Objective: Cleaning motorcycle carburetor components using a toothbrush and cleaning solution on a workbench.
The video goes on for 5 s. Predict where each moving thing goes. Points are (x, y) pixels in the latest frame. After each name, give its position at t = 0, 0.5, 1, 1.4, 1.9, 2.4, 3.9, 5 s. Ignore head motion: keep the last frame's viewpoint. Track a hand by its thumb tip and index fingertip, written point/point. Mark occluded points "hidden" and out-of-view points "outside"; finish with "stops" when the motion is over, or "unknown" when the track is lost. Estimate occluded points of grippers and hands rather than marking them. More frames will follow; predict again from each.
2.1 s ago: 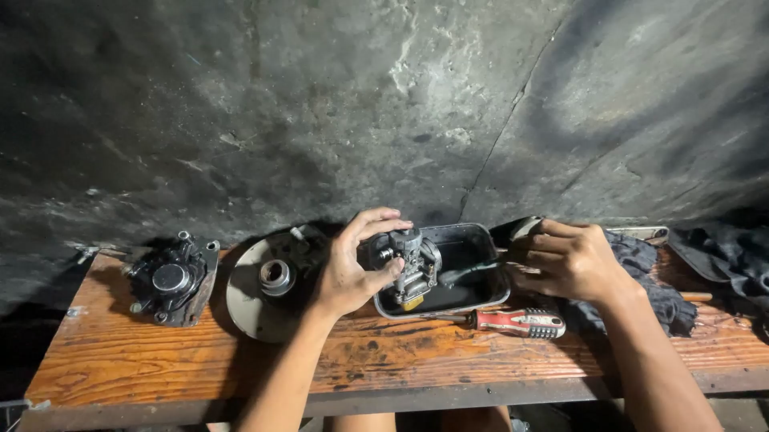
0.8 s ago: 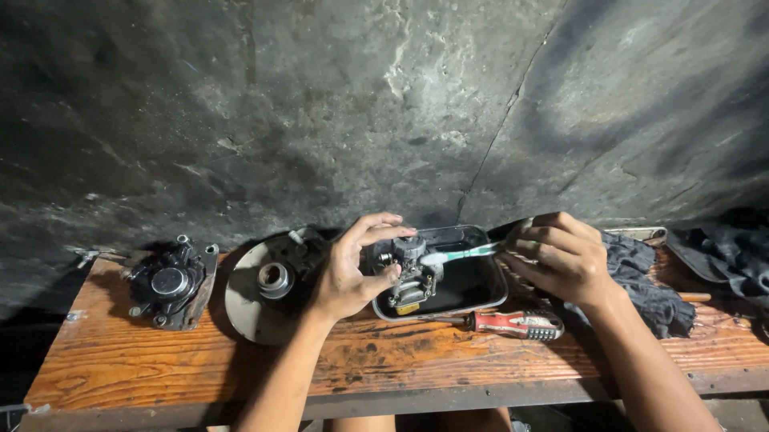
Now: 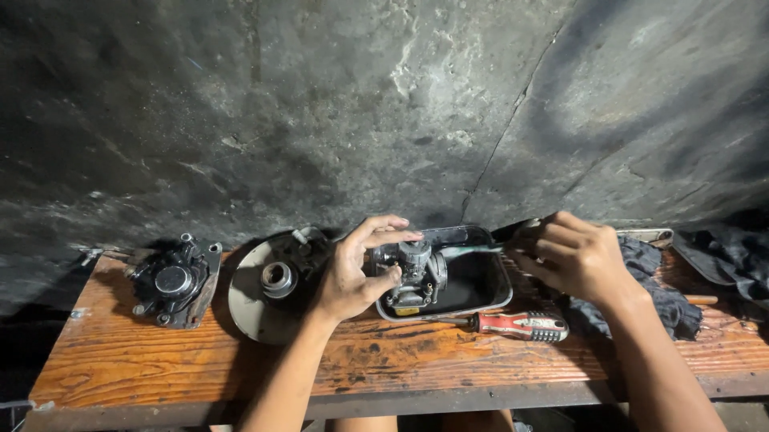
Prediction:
green and white toothbrush: (490, 248) (496, 260) (502, 258) (497, 276) (496, 282) (493, 251) (476, 265) (483, 267)
left hand: (407, 275)/(408, 226) (406, 267)/(405, 226) (405, 273)/(408, 223) (408, 271)/(407, 222) (406, 269)/(405, 225) (406, 274)/(410, 224) (404, 257)/(409, 223) (404, 262)/(410, 222)
right hand: (518, 255)/(540, 262) (519, 267)/(519, 252) (517, 258)/(524, 251) (514, 283)/(542, 278) (516, 290)/(524, 276) (518, 253)/(526, 250) (506, 272)/(509, 268) (507, 273)/(512, 269)

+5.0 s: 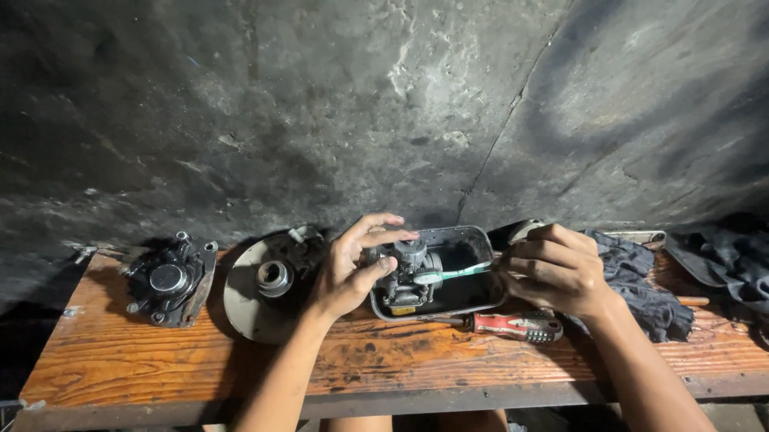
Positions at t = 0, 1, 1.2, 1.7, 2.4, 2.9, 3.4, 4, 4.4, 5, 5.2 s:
green and white toothbrush: (478, 268) (492, 246) (495, 244) (472, 223) (502, 209) (483, 230) (503, 219) (484, 244) (481, 254) (494, 242) (490, 246)
right hand: (503, 274)/(507, 270) (524, 252)/(512, 242) (533, 267)/(507, 242) (495, 233)/(485, 230) (513, 205)/(512, 205) (509, 233)/(486, 228) (537, 223)/(527, 215) (510, 258)/(502, 243) (489, 260)/(486, 242) (511, 247)/(525, 243) (507, 252)/(518, 249)

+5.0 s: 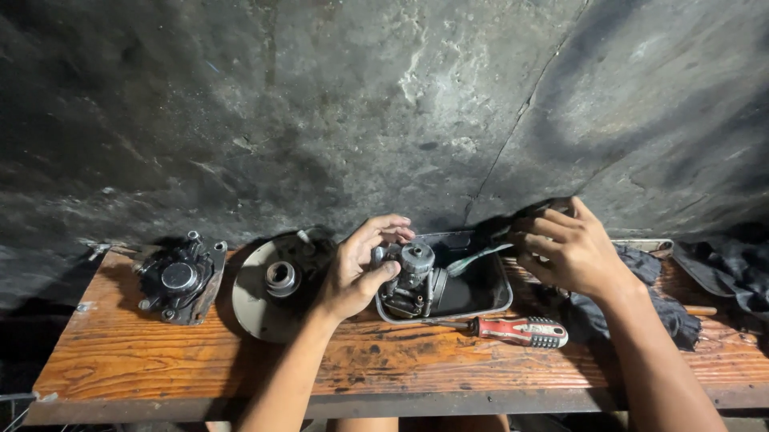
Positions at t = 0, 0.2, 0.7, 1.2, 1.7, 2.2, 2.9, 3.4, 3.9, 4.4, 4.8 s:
green and white toothbrush: (500, 247) (496, 251) (513, 234) (485, 257) (491, 253) (488, 252) (451, 233) (465, 229) (487, 234) (471, 252) (483, 241)
right hand: (517, 252)/(531, 249) (513, 257)/(524, 255) (532, 250)/(528, 222) (502, 267)/(489, 251) (507, 260)/(499, 247) (499, 252)/(487, 242) (493, 235)/(492, 244) (500, 236)/(505, 242) (517, 239)/(505, 230) (504, 252)/(490, 248) (512, 251)/(502, 241)

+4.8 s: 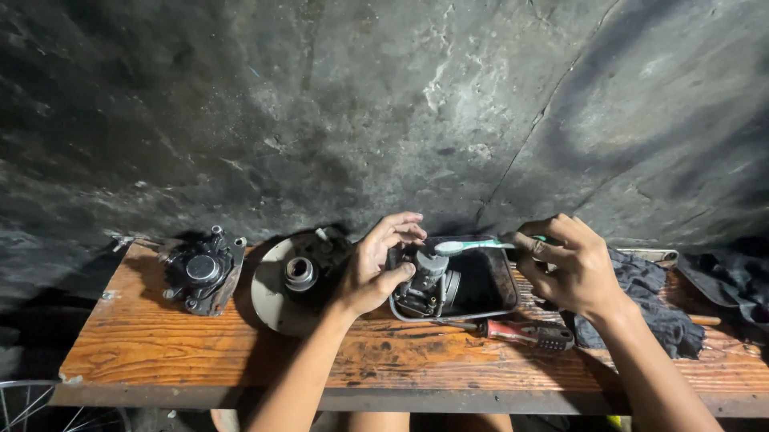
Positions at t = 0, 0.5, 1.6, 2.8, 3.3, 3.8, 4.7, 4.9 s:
green and white toothbrush: (495, 244) (501, 260) (514, 254) (508, 267) (489, 277) (481, 273) (490, 270) (483, 277)
left hand: (414, 267)/(420, 214) (413, 267)/(421, 215) (423, 260)/(426, 235) (430, 265)/(427, 233) (436, 263)/(426, 231) (430, 260)/(418, 228) (424, 259)/(427, 236) (425, 260)/(426, 235)
right hand: (523, 254)/(513, 244) (527, 263)/(518, 253) (540, 260)/(530, 245) (522, 277)/(514, 267) (519, 278)/(509, 273) (512, 282)/(509, 283) (515, 276)/(517, 272) (514, 284)/(507, 280)

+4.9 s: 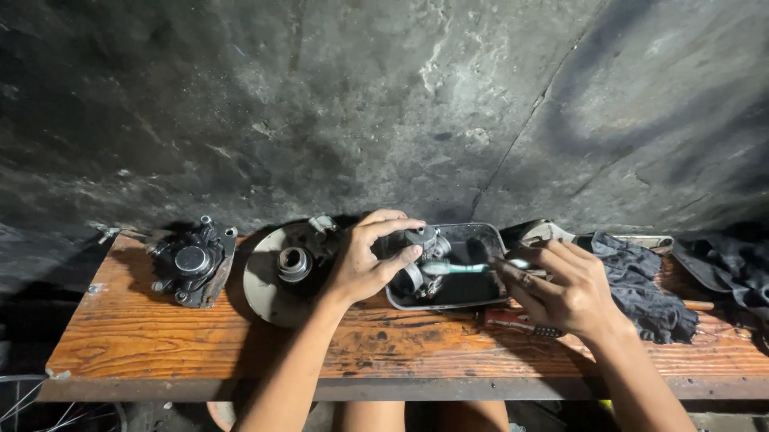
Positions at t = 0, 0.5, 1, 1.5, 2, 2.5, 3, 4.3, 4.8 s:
grey metal carburetor: (422, 262) (423, 262) (423, 261) (424, 261) (419, 256) (417, 246) stops
green and white toothbrush: (481, 268) (492, 254) (483, 264) (491, 270) (533, 236) (498, 254) (491, 257) (466, 258) (470, 249)
left hand: (422, 250)/(423, 225) (421, 249)/(422, 228) (421, 245)/(424, 227) (418, 240)/(422, 225) (429, 258)/(418, 226) (425, 245)/(402, 217) (424, 237)/(400, 212) (407, 217)/(398, 210) (391, 222)/(404, 210)
right hand: (512, 274)/(505, 271) (514, 262)/(505, 252) (503, 267)/(492, 255) (512, 276)/(504, 264) (549, 249)/(548, 243) (517, 261)/(538, 256) (512, 271)/(537, 266) (489, 264)/(482, 255) (497, 254)/(487, 246)

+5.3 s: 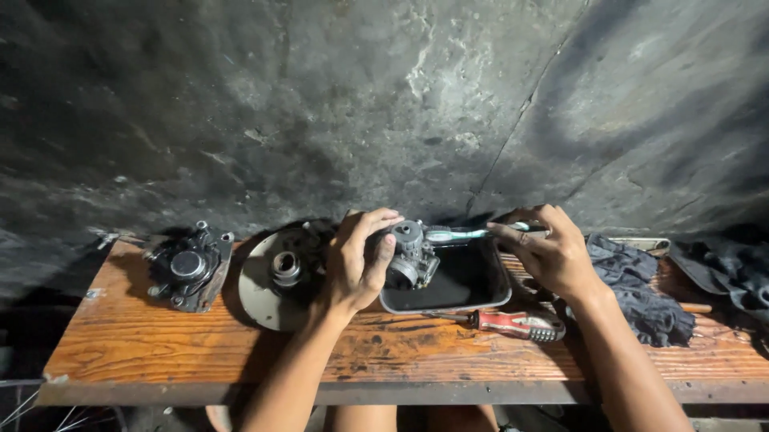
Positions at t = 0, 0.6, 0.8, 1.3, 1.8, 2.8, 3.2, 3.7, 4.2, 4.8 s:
grey metal carburetor: (410, 253) (413, 247) stops
green and white toothbrush: (479, 233) (462, 254) (461, 254) (477, 256) (472, 263) (470, 237) (466, 239) (482, 254) (488, 246) (482, 259)
left hand: (391, 237)/(399, 220) (405, 240)/(405, 223) (407, 239)/(407, 221) (403, 239)/(407, 216) (401, 236)/(404, 212) (393, 243)/(404, 211) (389, 246)/(403, 213) (393, 247)/(403, 213) (397, 251)/(402, 215) (398, 253)/(405, 216)
right hand: (505, 237)/(494, 229) (484, 258)/(472, 248) (479, 261)/(471, 250) (499, 265)/(494, 254) (496, 275)/(490, 257) (491, 244)/(483, 221) (488, 242)/(482, 223) (497, 256)/(495, 243) (502, 249)/(505, 237) (493, 262)/(503, 255)

